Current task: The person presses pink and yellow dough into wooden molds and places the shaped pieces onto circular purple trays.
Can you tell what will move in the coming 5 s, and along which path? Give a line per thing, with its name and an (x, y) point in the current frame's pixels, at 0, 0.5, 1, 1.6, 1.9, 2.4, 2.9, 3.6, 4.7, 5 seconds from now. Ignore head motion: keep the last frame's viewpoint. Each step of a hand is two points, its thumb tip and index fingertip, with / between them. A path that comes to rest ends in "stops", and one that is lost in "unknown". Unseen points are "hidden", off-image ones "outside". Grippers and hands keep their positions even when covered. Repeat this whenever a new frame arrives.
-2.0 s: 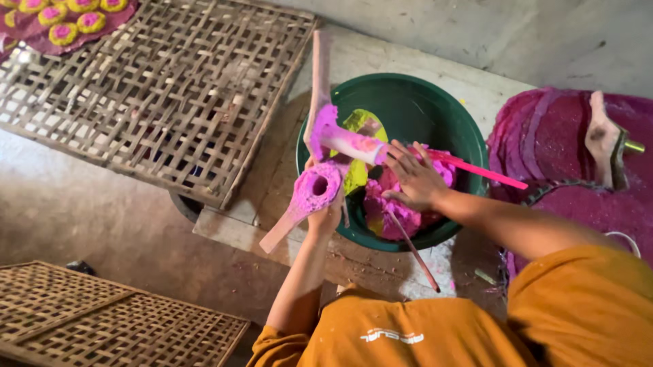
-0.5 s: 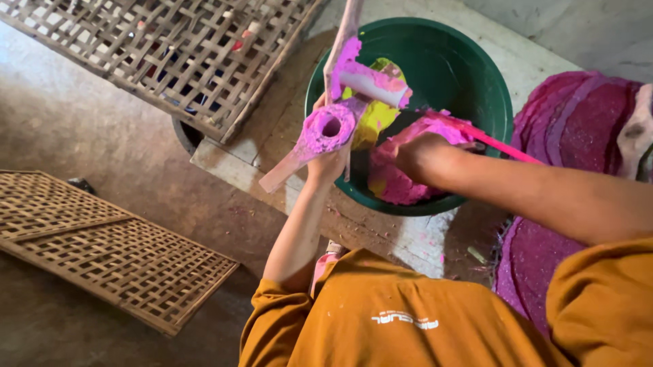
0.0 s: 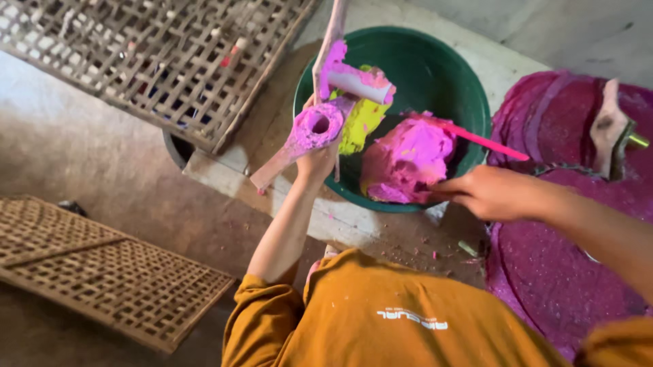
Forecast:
wooden mold with brass tube: (318, 126) (385, 153) (387, 146) (367, 109) (380, 117) (387, 116) (366, 161) (337, 148) (362, 118) (333, 97)
wooden plunger with white peg: (331, 69) (452, 101) (458, 93) (399, 34) (400, 13) (434, 63) (435, 123) (387, 95) (373, 23) (374, 38)
long wooden spatula: (434, 192) (527, 140) (534, 171) (418, 174) (440, 140) (472, 153) (511, 182) (530, 181) (419, 143) (426, 164)
left hand: (344, 118)/(332, 99) (406, 157)/(406, 109) (411, 163)/(412, 113) (386, 100)/(359, 48) (393, 109)/(380, 54) (383, 112)/(392, 61) (392, 161)/(396, 129) (376, 170)/(370, 124) (372, 114)/(365, 87) (354, 104)/(353, 76)
right hand: (450, 201)/(425, 197) (498, 166)/(472, 157) (471, 174)/(460, 158) (422, 194)/(417, 165) (442, 172)/(439, 144) (472, 172)/(460, 136) (426, 191)/(427, 178) (475, 193)/(467, 173) (425, 166)/(421, 144) (441, 182)/(434, 159)

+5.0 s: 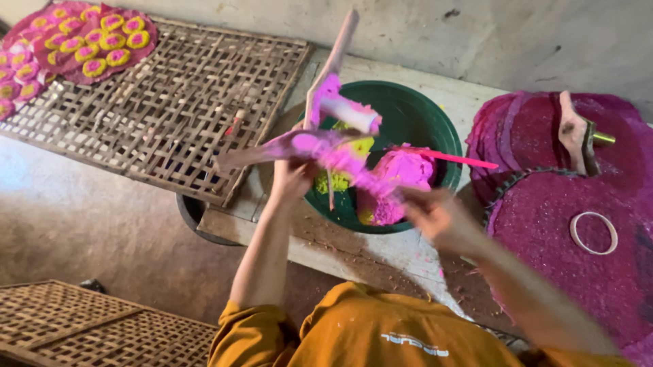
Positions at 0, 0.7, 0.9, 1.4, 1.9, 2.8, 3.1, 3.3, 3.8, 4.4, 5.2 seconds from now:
wooden mold with brass tube: (301, 145) (313, 162) (326, 150) (289, 146) (415, 229) (632, 253) outside (639, 257) (526, 261) (491, 229) (480, 213)
wooden plunger with white peg: (326, 94) (333, 95) (332, 82) (287, 82) (568, 208) outside outside outside (581, 252) (521, 216) (513, 214)
long wooden spatula: (388, 191) (413, 141) (393, 151) (416, 173) (371, 171) stops
white plastic ring: (594, 233) (594, 233) (594, 233) (594, 233) (594, 233) (594, 233) (524, 234) (490, 249) (468, 249) stops
left hand: (318, 148)/(316, 125) (332, 186)/(333, 166) (348, 169)/(345, 156) (320, 159)/(315, 143) (436, 263)/(437, 246) (567, 253)/(590, 219) (500, 221)/(499, 214) (472, 239)/(467, 230) (500, 190)/(534, 164) (434, 158)/(455, 157) (436, 149)/(454, 155)
right hand: (406, 205)/(396, 185) (424, 157)/(412, 140) (402, 167)/(394, 154) (429, 187)/(422, 173) (558, 206)/(584, 156) outside/(626, 294) outside/(635, 311) outside/(605, 298) (612, 291)/(557, 310) (563, 240)/(526, 265) (539, 237)/(527, 270)

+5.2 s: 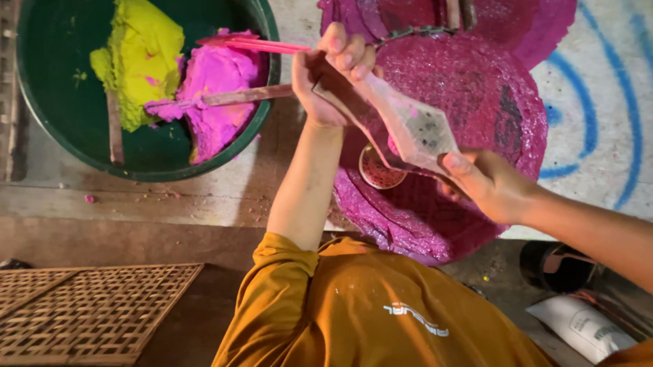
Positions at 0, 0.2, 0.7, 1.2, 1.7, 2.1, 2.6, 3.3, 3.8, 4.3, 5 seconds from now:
wooden mold with brass tube: (377, 138) (392, 157) (523, 112) (563, 155) (563, 170) (571, 182) (560, 183) (445, 187) (423, 144) (427, 129) (437, 119)
wooden plunger with white peg: (418, 131) (429, 142) (587, 122) (609, 191) (609, 202) (615, 216) (596, 217) (489, 172) (459, 136) (461, 127) (475, 124)
white plastic ring: (383, 166) (383, 166) (383, 166) (388, 169) (385, 169) (402, 129) (422, 152) stops
round purple mesh tray with dark rim: (439, 146) (439, 146) (439, 146) (439, 146) (439, 146) (439, 146) (445, 157) (475, 158) stops
left hand: (299, 55)/(329, 57) (324, 68)/(345, 79) (376, 162)/(378, 116) (376, 189)/(376, 134) (380, 199)/(371, 134) (394, 164)/(377, 90) (344, 141)/(333, 107) (394, 51)/(459, 65) (365, 36)/(391, 58) (386, 19)/(406, 46) (398, 26)/(446, 45)
right hand: (451, 154)/(443, 185) (463, 163)/(462, 204) (626, 183)/(520, 155) (618, 243)/(520, 196) (607, 251)/(520, 205) (593, 259)/(529, 213) (578, 262)/(514, 216) (505, 193)/(466, 213) (486, 156)/(480, 203) (483, 150)/(476, 180) (499, 147)/(487, 171)

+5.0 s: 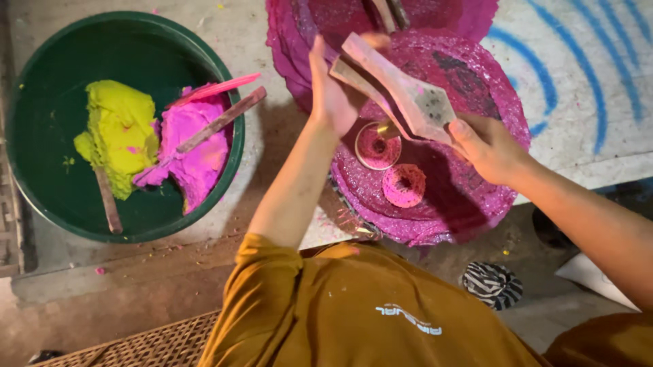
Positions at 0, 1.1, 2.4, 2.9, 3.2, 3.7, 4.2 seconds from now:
wooden mold with brass tube: (388, 114) (523, 126) (288, 229) (128, 238) (113, 230) (125, 238) (120, 236)
wooden plunger with white peg: (423, 107) (555, 134) (330, 177) (112, 155) (39, 168) (57, 191) (50, 189)
long wooden spatula: (207, 131) (207, 131) (207, 131) (207, 131) (198, 161) (185, 154) (219, 193)
white plastic ring: (377, 146) (401, 97) hidden (383, 101) stops
left hand: (321, 45)/(370, 47) (416, 133)/(425, 44) (290, 258)/(311, 240) (153, 244)/(144, 227) (126, 211)/(117, 208) (137, 209)/(120, 212) (129, 208)/(114, 217)
right hand: (450, 122)/(452, 147) (526, 193)/(499, 182) (341, 131)/(321, 135) (182, 219)/(90, 215) (226, 150)/(205, 140) (208, 145)/(194, 140) (257, 185)/(231, 190)

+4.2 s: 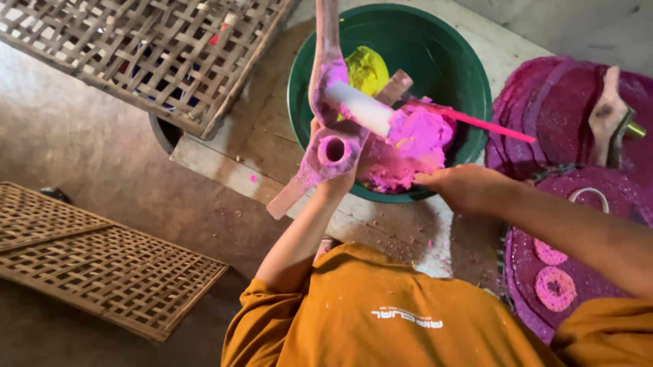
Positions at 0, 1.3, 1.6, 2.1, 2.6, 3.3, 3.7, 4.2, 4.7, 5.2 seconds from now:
wooden mold with brass tube: (333, 153) (382, 165) (385, 157) (370, 133) (371, 117) (484, 236) (476, 260) (537, 239) (636, 275) (619, 248)
wooden plunger with white peg: (330, 87) (433, 122) (447, 96) (393, 53) (383, 37) outside (562, 317) (585, 286) outside (652, 297)
long wooden spatula: (413, 177) (548, 205) (585, 185) (440, 161) (427, 172) (452, 155) stops
white plastic ring: (589, 204) (589, 204) (589, 204) (589, 204) (589, 204) (589, 204) (589, 204) (589, 204) (589, 204) (538, 208)
round purple mesh tray with dark rim: (587, 255) (587, 255) (587, 255) (587, 255) (587, 255) (587, 255) (587, 255) (587, 255) (550, 251) (560, 241)
left hand: (359, 140)/(346, 137) (413, 168)/(411, 132) (400, 164)/(401, 126) (390, 122)/(366, 81) (387, 116)/(375, 80) (481, 260)/(503, 225) (496, 303)/(517, 288) (505, 210)/(555, 189) (467, 213)/(504, 189) (490, 218)/(511, 208)
right hand: (445, 193)/(415, 181) (456, 200)/(454, 188) (488, 187)/(480, 172) (442, 183)/(435, 144) (435, 185)/(431, 160) outside (565, 328)/(582, 319) (554, 346)/(540, 294) (591, 348)/(598, 305) (608, 330)/(582, 285)

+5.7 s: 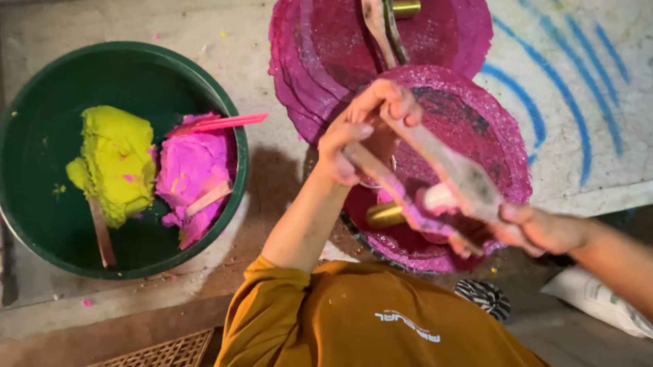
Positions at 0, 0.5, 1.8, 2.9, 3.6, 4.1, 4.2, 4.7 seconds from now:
wooden mold with brass tube: (408, 204) (386, 161) (413, 146) (551, 187) (409, 183) (370, 159) (371, 162) (365, 144)
wooden plunger with white peg: (464, 183) (426, 141) (457, 140) (596, 210) (450, 177) (401, 146) (398, 149) (396, 137)
round purple mesh tray with dark rim: (434, 168) (434, 168) (434, 168) (424, 191) (429, 182) stops
left hand: (365, 132)/(391, 108) (311, 81)/(336, 74) (364, 98)/(384, 79) (334, 185)/(324, 154) (338, 130)/(395, 111) (280, 88)/(315, 102) (283, 95)/(317, 108) (293, 71)/(321, 92)
right hand: (503, 212)/(447, 224) (466, 156)/(435, 187) (495, 159)/(476, 195) (614, 261)/(516, 226) (488, 201)/(438, 219) (429, 154)/(443, 197) (429, 156)/(443, 197) (424, 148)/(429, 171)

